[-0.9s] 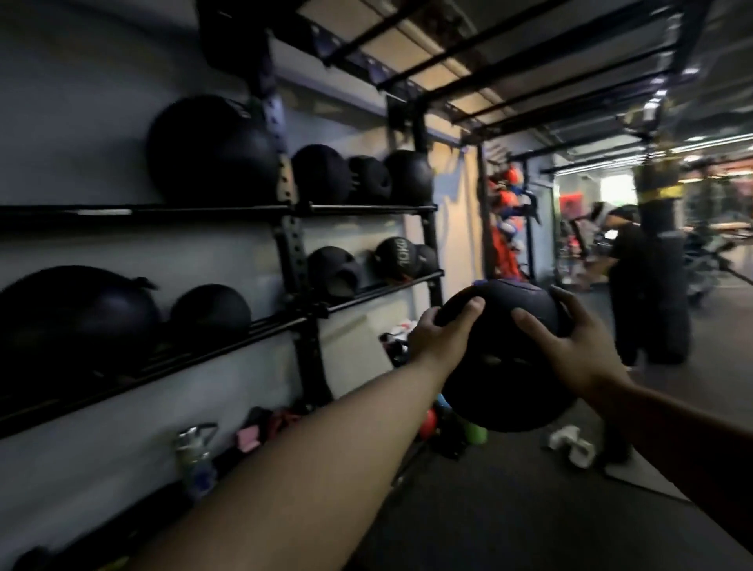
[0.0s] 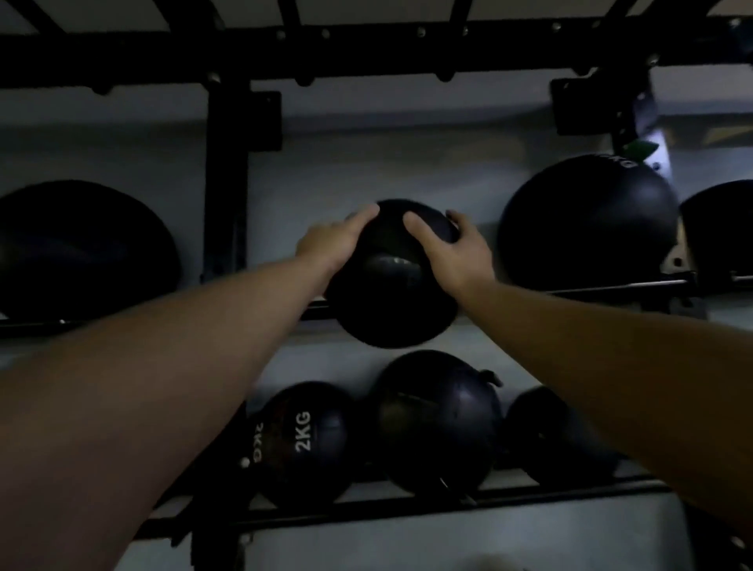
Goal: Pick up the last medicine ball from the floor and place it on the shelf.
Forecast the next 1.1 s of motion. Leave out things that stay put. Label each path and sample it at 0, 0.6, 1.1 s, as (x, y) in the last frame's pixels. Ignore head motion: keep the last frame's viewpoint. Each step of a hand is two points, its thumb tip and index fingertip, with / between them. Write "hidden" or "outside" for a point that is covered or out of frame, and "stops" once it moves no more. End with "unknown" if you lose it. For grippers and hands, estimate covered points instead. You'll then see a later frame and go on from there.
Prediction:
small black medicine ball: (393, 274) (308, 261) (311, 285)
left hand: (379, 195)/(361, 229) (296, 212)/(279, 219) (314, 246)/(305, 243)
right hand: (401, 209)/(435, 207) (312, 200)/(324, 209) (308, 229)/(315, 251)

